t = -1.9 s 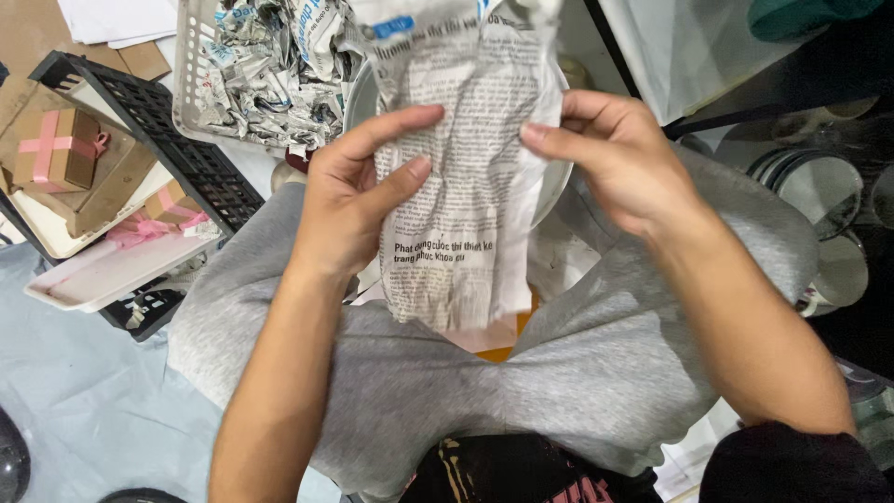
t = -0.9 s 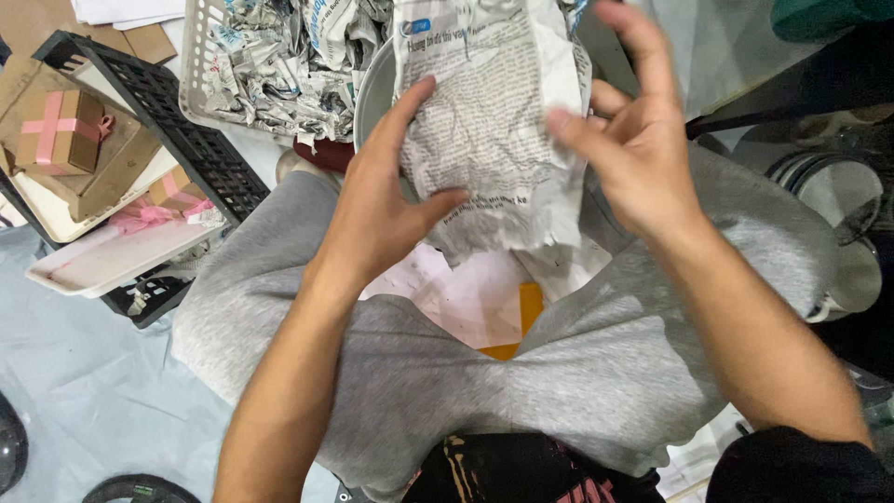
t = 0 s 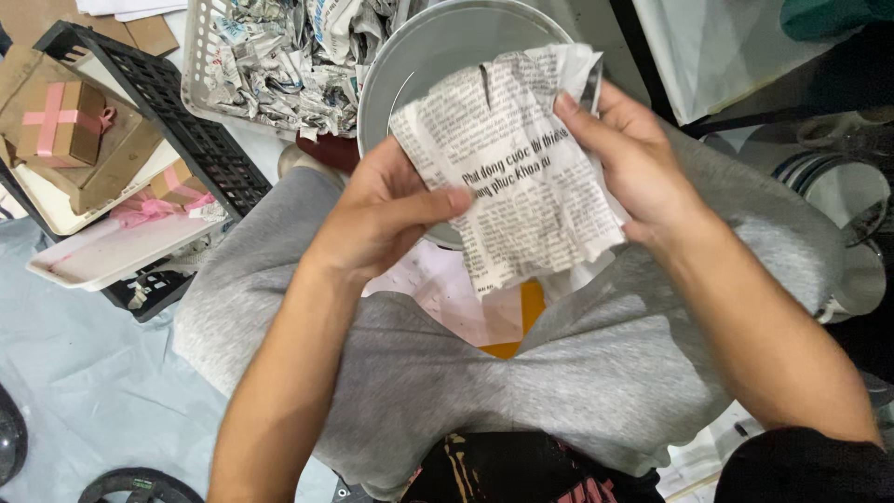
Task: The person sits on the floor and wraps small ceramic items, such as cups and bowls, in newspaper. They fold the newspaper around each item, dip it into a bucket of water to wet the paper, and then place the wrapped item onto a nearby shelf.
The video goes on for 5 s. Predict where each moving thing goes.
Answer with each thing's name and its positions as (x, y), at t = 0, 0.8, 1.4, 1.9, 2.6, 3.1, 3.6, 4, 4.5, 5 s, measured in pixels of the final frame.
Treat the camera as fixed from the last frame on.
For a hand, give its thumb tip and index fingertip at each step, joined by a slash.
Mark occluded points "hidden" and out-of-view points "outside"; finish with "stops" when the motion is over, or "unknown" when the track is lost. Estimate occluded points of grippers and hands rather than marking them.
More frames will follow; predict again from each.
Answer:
newspaper sheet with bold black headlines: (510, 168) (485, 157) (532, 217) (505, 171) hidden hidden hidden hidden hidden hidden
left hand: (457, 195)/(466, 133) (485, 177)/(484, 133) (489, 256)/(521, 219) (469, 180)/(483, 164) (410, 133)/(368, 64) (412, 138)/(390, 74) (487, 127)/(496, 104) (477, 143)/(495, 107) (459, 98)/(472, 55) (481, 178)/(492, 137)
right hand: (562, 108)/(535, 94) (529, 157)/(525, 96) (555, 189)/(554, 194) (542, 155)/(513, 150) (432, 14)/outside (416, 40)/(412, 28) (448, 22)/outside unknown

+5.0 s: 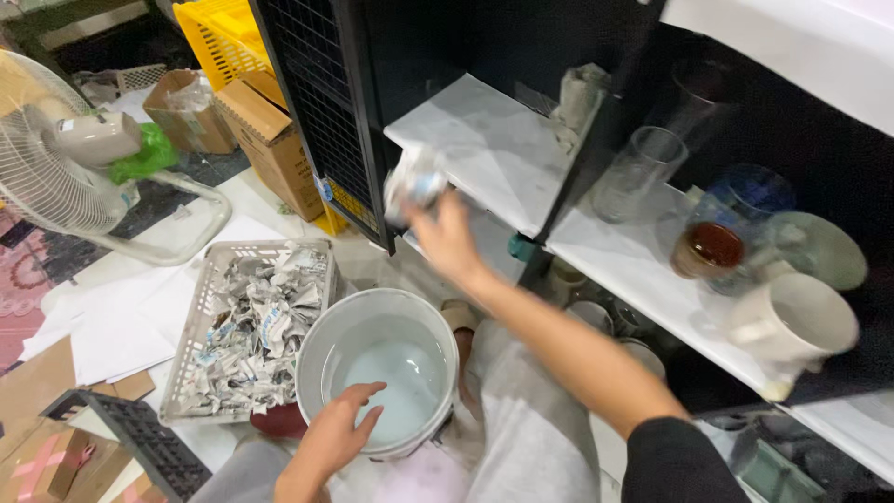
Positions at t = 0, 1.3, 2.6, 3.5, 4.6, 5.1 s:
crumpled newspaper wrapper with blue lettering: (415, 182) (432, 483) (436, 486) (420, 474) outside outside
left hand: (378, 409)/(381, 381) (411, 500)/(418, 468) outside/(414, 482) outside/(388, 457) outside outside/(415, 484)
right hand: (406, 207)/(410, 189) outside/(428, 502) (462, 479)/(454, 449) (458, 456)/(458, 432) outside/(459, 492) (474, 475)/(485, 448)

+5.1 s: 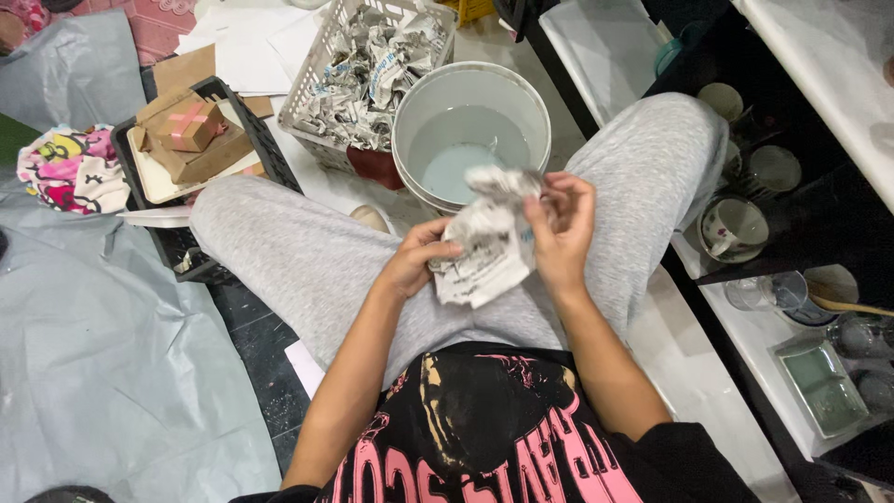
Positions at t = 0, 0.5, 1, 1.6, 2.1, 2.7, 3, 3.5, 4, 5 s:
crumpled newspaper wrapper with blue lettering: (486, 240) (490, 233) (456, 184) (464, 191) (470, 198) (470, 191) (477, 219) (596, 254) (650, 278) (636, 269)
small clear glass: hidden hidden hidden hidden hidden (629, 168) (810, 62) (849, 42) (885, 33) (856, 19)
left hand: (457, 250)/(471, 224) (470, 237)/(476, 216) (416, 200)/(445, 196) (433, 212)/(461, 208) (443, 220)/(466, 214) (432, 206)/(453, 191) (453, 240)/(469, 229) (526, 286)/(565, 271) (578, 302)/(625, 283) (574, 301)/(614, 277)
right hand: (532, 201)/(549, 185) (488, 229)/(497, 220) (467, 261)/(468, 244) (473, 246)/(469, 233) (470, 257)/(473, 235) (601, 173)/(620, 153) (775, 79)/(801, 65) (808, 64)/(824, 63) (819, 65)/(843, 75) (739, 41)/(820, 26)

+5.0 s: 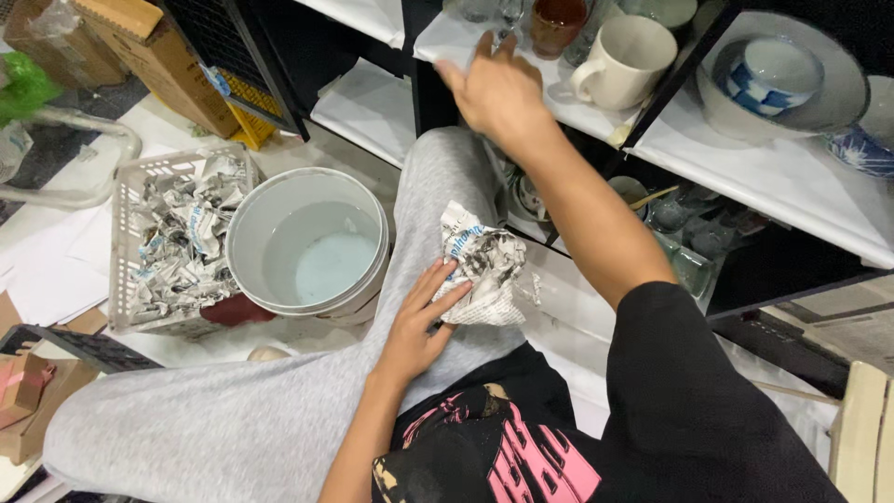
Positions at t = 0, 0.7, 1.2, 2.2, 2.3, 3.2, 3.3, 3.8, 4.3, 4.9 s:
crumpled newspaper wrapper with blue lettering: (483, 268) (478, 267) (345, 282) (289, 289) (301, 310) (345, 347) (346, 355) (309, 331) (319, 333) (304, 323)
left hand: (456, 321)/(469, 286) (454, 321)/(465, 286) (314, 293)/(328, 272) (278, 320)/(264, 302) (278, 325)/(266, 306) (356, 378)/(356, 335) (367, 384)/(372, 332) (345, 333)/(326, 287) (338, 322)/(316, 303) (311, 309)/(300, 298)
right hand: (446, 64)/(493, 29) (446, 58)/(459, 56) (365, 263)/(335, 211) (354, 268)/(346, 254) (355, 263)/(347, 249) (366, 242)/(356, 217) (364, 248)/(352, 227) (346, 334)/(309, 281) (350, 316)/(329, 291) (344, 312)/(321, 265)

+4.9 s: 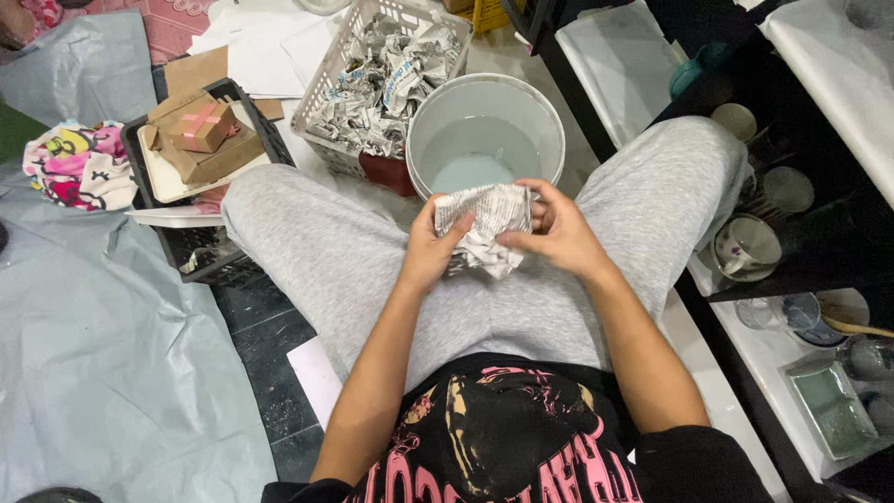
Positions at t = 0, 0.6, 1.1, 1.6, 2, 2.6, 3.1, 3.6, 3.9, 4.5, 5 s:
crumpled newspaper wrapper with blue lettering: (485, 226) (497, 214) (481, 213) (495, 231) (490, 217) (508, 143) (442, 65) outside outside stops
left hand: (471, 217)/(465, 202) (480, 244)/(480, 204) (478, 236)/(481, 214) (474, 234)/(462, 231) (473, 215)/(449, 215) (468, 218)/(446, 205) (465, 212)/(459, 199) (473, 221)/(472, 212) (520, 202)/(521, 189) (521, 168)/(526, 156) (509, 160)/(516, 147)
right hand: (505, 238)/(508, 186) (533, 201)/(542, 167) (490, 245)/(491, 189) (505, 235)/(503, 203) (501, 213)/(509, 197) (517, 161)/(512, 145) (442, 58)/(453, 45) (551, 58)/(558, 46) outside outside outside

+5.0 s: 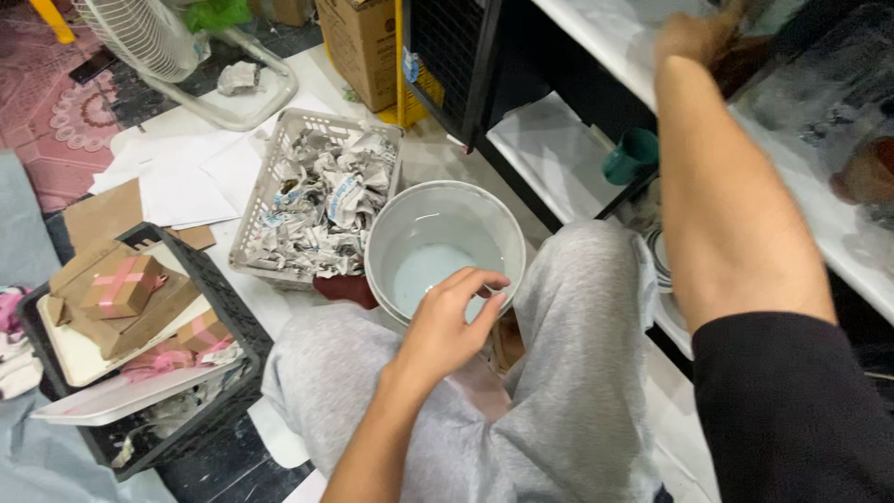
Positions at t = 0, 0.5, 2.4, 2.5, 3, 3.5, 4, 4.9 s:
small item wrapped in bluish newspaper: hidden hidden hidden hidden (565, 216) (557, 327) (539, 301) (519, 303)
left hand: (501, 298)/(504, 281) (500, 305)/(504, 286) (526, 327)/(528, 304) (523, 321)/(524, 298) (508, 318)/(506, 288) (536, 302)/(545, 292) (507, 301)/(499, 285) (470, 307)/(473, 297)
right hand: (679, 29)/outside (699, 8)/outside outside/(654, 2) (568, 19)/(623, 0) (545, 270)/(565, 244) (577, 345)/(562, 311) (560, 336)/(577, 291) (556, 316)/(552, 284)

